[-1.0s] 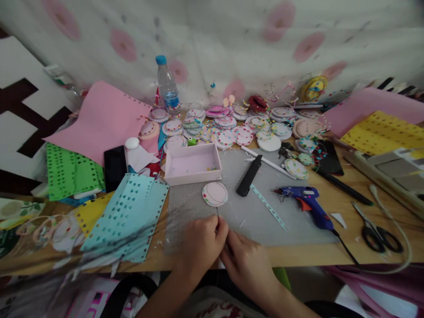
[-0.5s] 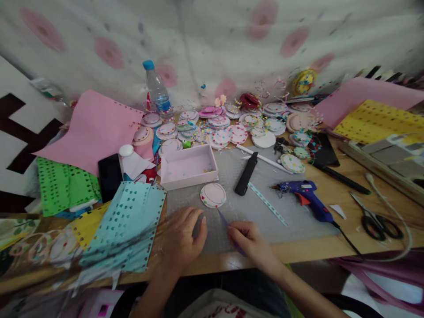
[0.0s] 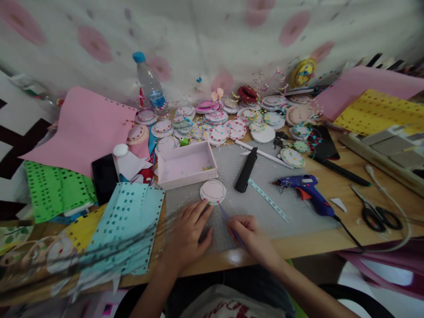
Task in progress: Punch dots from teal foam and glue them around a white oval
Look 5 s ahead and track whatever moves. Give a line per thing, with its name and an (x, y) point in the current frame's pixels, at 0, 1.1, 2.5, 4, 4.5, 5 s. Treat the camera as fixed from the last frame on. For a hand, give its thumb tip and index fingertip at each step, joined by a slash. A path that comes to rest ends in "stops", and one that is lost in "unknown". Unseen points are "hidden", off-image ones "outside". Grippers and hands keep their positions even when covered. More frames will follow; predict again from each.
purple tweezers: (229, 222) (230, 220) (229, 217) (242, 218) (240, 224) (251, 233)
left hand: (208, 228)/(215, 207) (208, 229)/(213, 208) (216, 220)/(219, 201) (235, 249)/(239, 241) unknown
right hand: (229, 222)/(235, 239) (232, 221)/(238, 237) (232, 221)/(238, 235) (239, 214)/(243, 231) (239, 223)/(241, 239) (252, 236)/(257, 256)

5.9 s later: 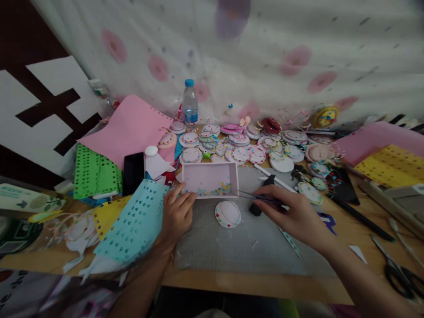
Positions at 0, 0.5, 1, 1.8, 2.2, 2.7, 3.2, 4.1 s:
purple tweezers: (264, 199) (242, 191) (223, 188) (229, 184) (232, 184) (221, 184) (270, 192) (272, 260)
left hand: (190, 201)/(200, 195) (189, 204)/(201, 197) (189, 203)/(201, 198) (189, 203)/(201, 197) (189, 204)/(202, 198) (190, 204)/(200, 198) (196, 194)/(200, 192) (237, 246)/(244, 251)
right hand: (257, 202)/(253, 196) (244, 192)/(238, 192) (232, 193)/(229, 197) (231, 186)/(230, 184) (235, 184)/(237, 189) (225, 183)/(228, 189) (267, 192)/(266, 195) (269, 261)/(267, 262)

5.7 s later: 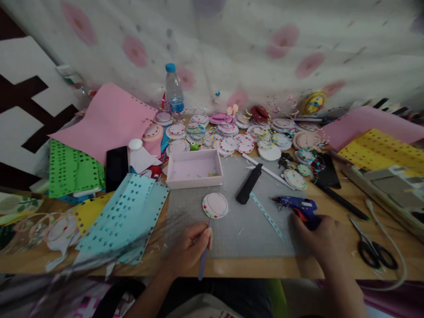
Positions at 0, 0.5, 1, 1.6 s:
blue hot glue gun: (302, 208) (257, 210) stops
right hand: (294, 215)/(311, 218) (255, 220)/(266, 209) (253, 221)/(264, 206) (254, 222)/(262, 205)

